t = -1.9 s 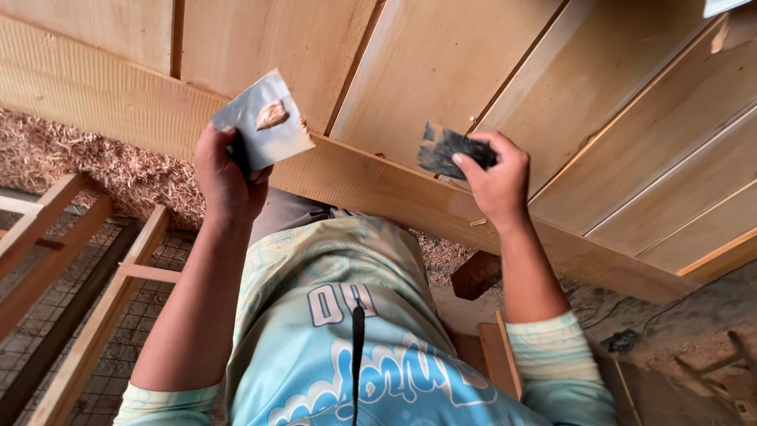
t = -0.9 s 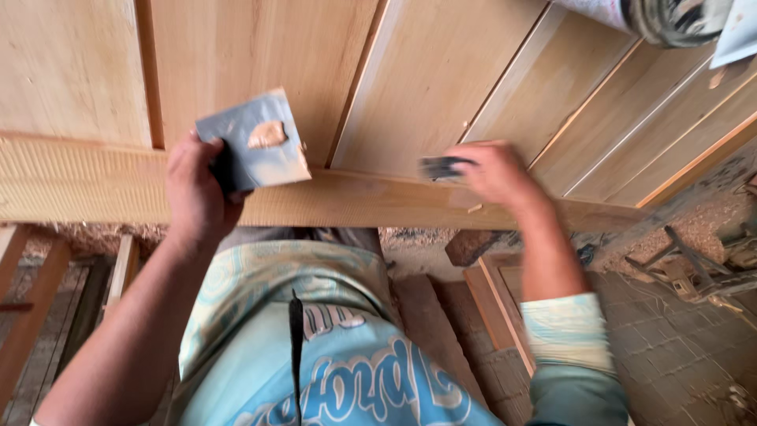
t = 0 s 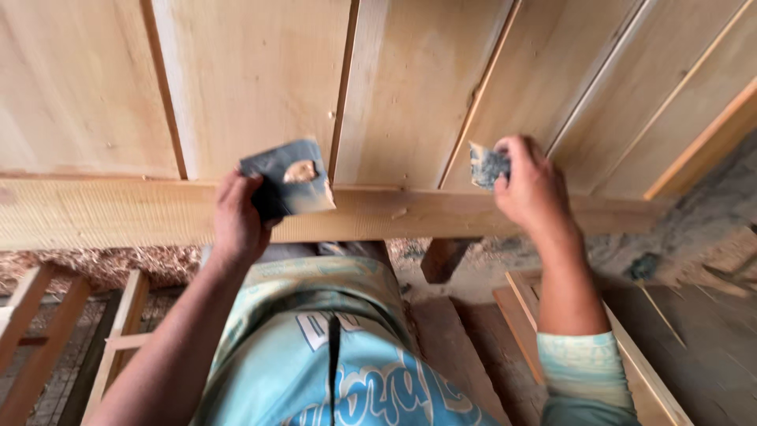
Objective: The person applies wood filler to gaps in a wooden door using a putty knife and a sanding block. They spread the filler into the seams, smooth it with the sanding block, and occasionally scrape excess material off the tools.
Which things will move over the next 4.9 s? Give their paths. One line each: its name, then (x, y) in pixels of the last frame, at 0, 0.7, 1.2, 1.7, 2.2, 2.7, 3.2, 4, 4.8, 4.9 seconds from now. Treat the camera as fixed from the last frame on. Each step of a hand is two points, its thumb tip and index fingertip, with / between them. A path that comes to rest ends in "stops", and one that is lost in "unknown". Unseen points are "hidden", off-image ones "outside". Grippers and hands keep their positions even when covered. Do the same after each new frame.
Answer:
large square metal putty scraper: (287, 179) (243, 191) (272, 174) (346, 166) (327, 136) (214, 183) (198, 185) (257, 184) (306, 192) (314, 192)
small dark putty scraper: (490, 166) (407, 181) (441, 143) (386, 169) (373, 205) (346, 187) (351, 190) (415, 185) (445, 178) (449, 192)
left hand: (255, 178)/(264, 168) (211, 200)/(219, 193) (242, 178)/(249, 167) (325, 154)/(336, 154) (300, 116)/(316, 115) (180, 181)/(191, 170) (160, 189)/(174, 176) (225, 180)/(235, 172) (280, 185)/(289, 181) (287, 183)/(297, 178)
right hand: (502, 173)/(503, 152) (414, 183)/(403, 177) (443, 150)/(441, 146) (407, 173)/(378, 163) (392, 196)/(366, 197) (369, 190)/(345, 179) (372, 190)/(350, 188) (429, 182)/(406, 173) (464, 186)/(443, 164) (453, 200)/(438, 182)

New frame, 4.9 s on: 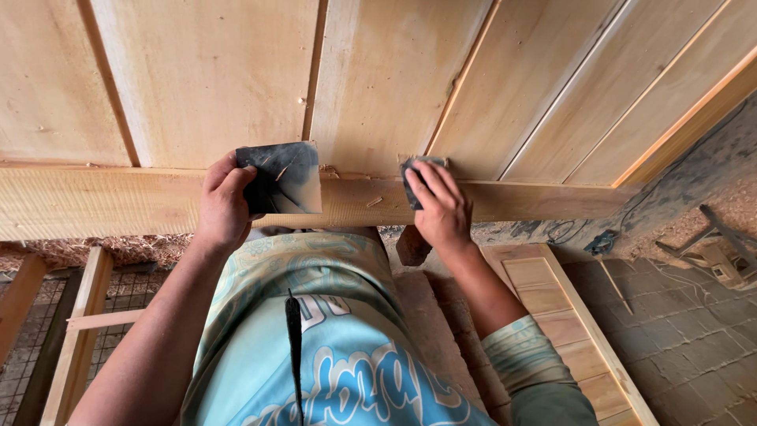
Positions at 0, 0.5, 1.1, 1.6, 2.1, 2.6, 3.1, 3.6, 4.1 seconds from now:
large square metal putty scraper: (280, 179) (295, 176) (317, 173) (365, 219) (450, 277) (396, 297) (258, 280) (277, 277) (317, 267)
small dark putty scraper: (421, 180) (425, 162) (377, 220) (390, 274) (453, 317) (460, 306) (327, 196) (351, 175) (430, 183)
left hand: (249, 169)/(261, 164) (269, 169)/(282, 161) (290, 174)/(290, 171) (335, 211)/(343, 213) (426, 267)/(430, 268) (371, 298)/(378, 299) (238, 292)/(239, 295) (263, 291)/(265, 294) (301, 280)/(304, 283)
right hand: (425, 189)/(410, 170) (433, 171)/(420, 151) (376, 220)/(374, 198) (385, 278)/(390, 255) (450, 324)/(460, 308) (461, 313)/(462, 295) (334, 196)/(316, 193) (367, 191)/(355, 190) (438, 200)/(424, 196)

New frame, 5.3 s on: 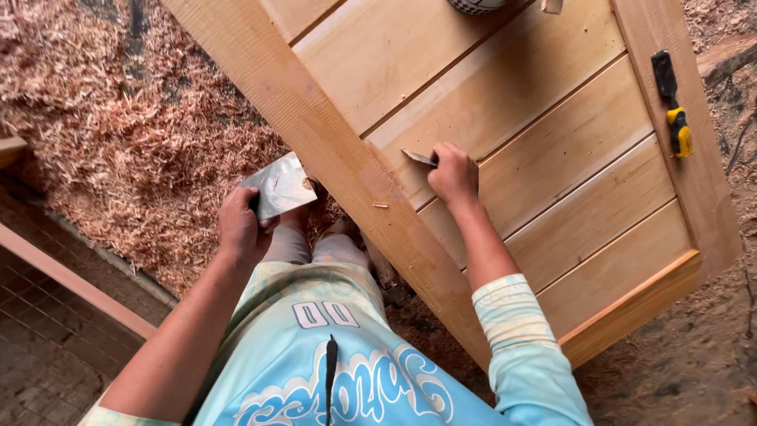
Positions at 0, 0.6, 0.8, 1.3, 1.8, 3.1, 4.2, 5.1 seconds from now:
large square metal putty scraper: (278, 187) (278, 190) (285, 190) (305, 188) (387, 121) (464, 130) (516, 90) (518, 90)
small dark putty scraper: (421, 159) (377, 149) (391, 166) (438, 199) (436, 188) (457, 232) (485, 166) (473, 149)
left hand: (254, 192)/(254, 193) (255, 194)/(255, 199) (260, 193)/(261, 197) (278, 187)/(281, 189) (360, 112)/(359, 118) (469, 104)/(476, 114) (512, 72)/(519, 73) (517, 71)/(518, 74)
right hand: (439, 161)/(429, 152) (395, 150)/(378, 147) (408, 165)/(388, 163) (449, 197)/(431, 196) (450, 206)/(441, 173) (460, 227)/(469, 227) (477, 170)/(492, 167) (457, 149)/(487, 150)

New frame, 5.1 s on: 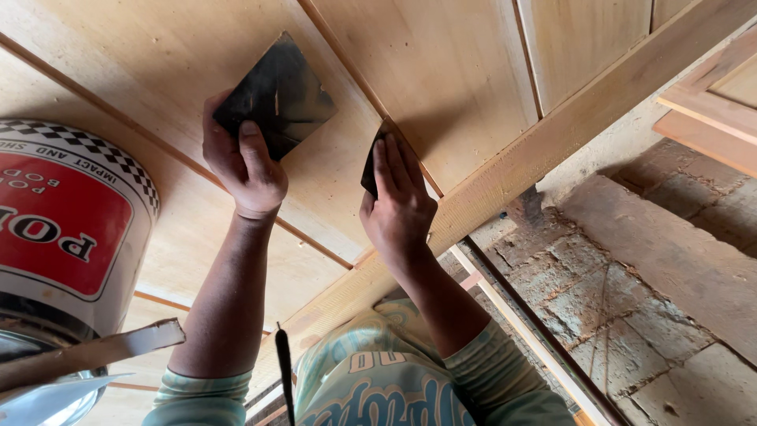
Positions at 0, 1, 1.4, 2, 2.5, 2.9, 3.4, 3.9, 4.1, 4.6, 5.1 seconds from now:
large square metal putty scraper: (276, 98) (277, 99) (274, 94) (339, 244) (377, 320) (413, 344) (373, 376) (219, 360) (206, 385) (239, 382) (261, 383)
small dark putty scraper: (378, 160) (380, 160) (382, 164) (415, 298) (483, 316) (468, 334) (450, 348) (452, 292) (449, 275) (386, 279) (311, 333)
left hand: (247, 122)/(244, 94) (246, 120)/(244, 91) (246, 115)/(245, 86) (308, 254)/(322, 251) (351, 318)/(364, 313) (382, 338)/(398, 333) (347, 381)/(361, 364) (208, 381)/(200, 378) (199, 408)/(194, 409) (232, 403)/(229, 404) (256, 396)/(253, 398)
right hand: (377, 183)/(382, 141) (374, 182)/(376, 145) (378, 185)/(374, 153) (429, 306)/(418, 288) (488, 311)/(482, 285) (459, 333)/(449, 319) (439, 352)/(442, 329) (444, 285)/(446, 274) (445, 270)/(445, 259) (388, 284)/(388, 277) (318, 331)/(303, 330)

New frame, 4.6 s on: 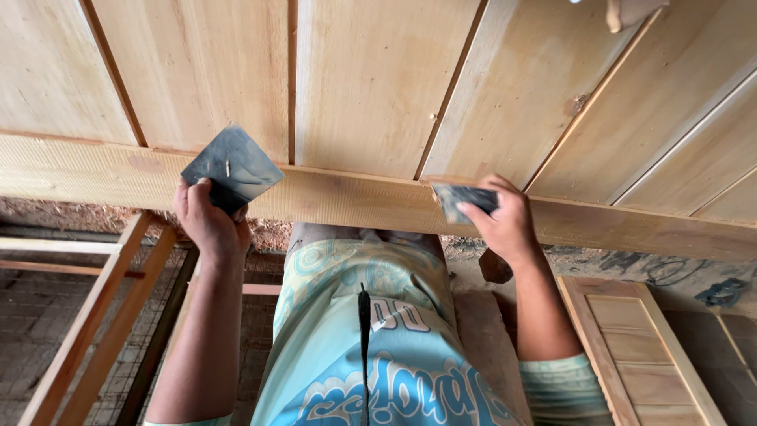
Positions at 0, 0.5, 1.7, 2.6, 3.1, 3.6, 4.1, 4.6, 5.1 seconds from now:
large square metal putty scraper: (232, 169) (252, 189) (254, 195) (244, 204) (263, 211) (290, 197) (256, 201) (194, 215) (231, 211)
small dark putty scraper: (464, 201) (382, 183) (412, 183) (340, 154) (317, 188) (322, 195) (307, 227) (286, 187) (322, 188)
left hand: (204, 181)/(203, 178) (230, 198)/(230, 196) (230, 202)/(230, 195) (223, 215)/(225, 206) (243, 218)/(246, 206) (270, 201)/(269, 200) (236, 202)/(239, 188) (178, 228)/(170, 211) (213, 221)/(215, 207)
right hand: (460, 207)/(468, 202) (394, 186)/(376, 174) (420, 182)/(403, 174) (355, 164)/(334, 146) (328, 193)/(308, 179) (320, 205)/(323, 191) (331, 228)/(304, 219) (297, 191)/(280, 172) (341, 192)/(326, 172)

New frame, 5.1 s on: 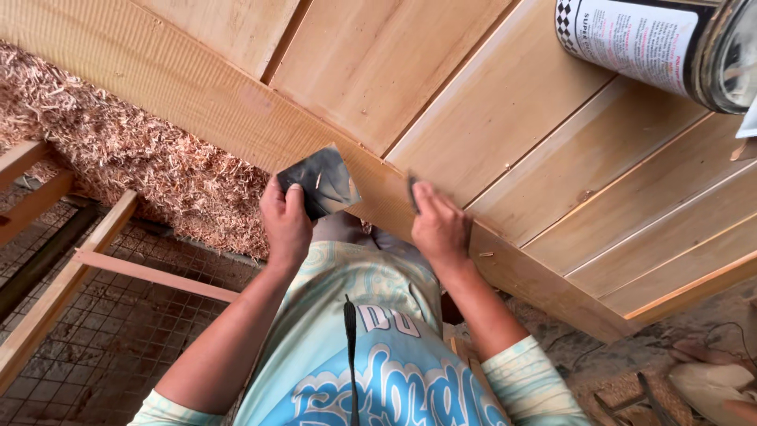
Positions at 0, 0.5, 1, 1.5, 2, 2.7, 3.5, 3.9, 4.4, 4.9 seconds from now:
large square metal putty scraper: (319, 183) (352, 188) (325, 212) (341, 233) (350, 269) (361, 263) (358, 263) (363, 262) (374, 252) (420, 245)
small dark putty scraper: (413, 193) (394, 241) (445, 204) (452, 208) (394, 188) (468, 230) (392, 177) (428, 201) (467, 227) (483, 305)
left hand: (296, 186)/(304, 174) (326, 199)/(334, 194) (300, 216)/(304, 212) (318, 238)/(323, 237) (328, 273)/(332, 275) (340, 269)/(342, 272) (337, 271)/(337, 275) (342, 270)/(343, 271) (352, 258)/(353, 261) (400, 242)/(411, 231)
right hand: (430, 202)/(424, 181) (400, 241)/(396, 222) (452, 213)/(440, 195) (457, 216)/(444, 201) (405, 185)/(406, 185) (478, 234)/(483, 236) (408, 178)/(406, 177) (433, 196)/(439, 195) (481, 230)/(479, 230) (500, 309)/(487, 294)

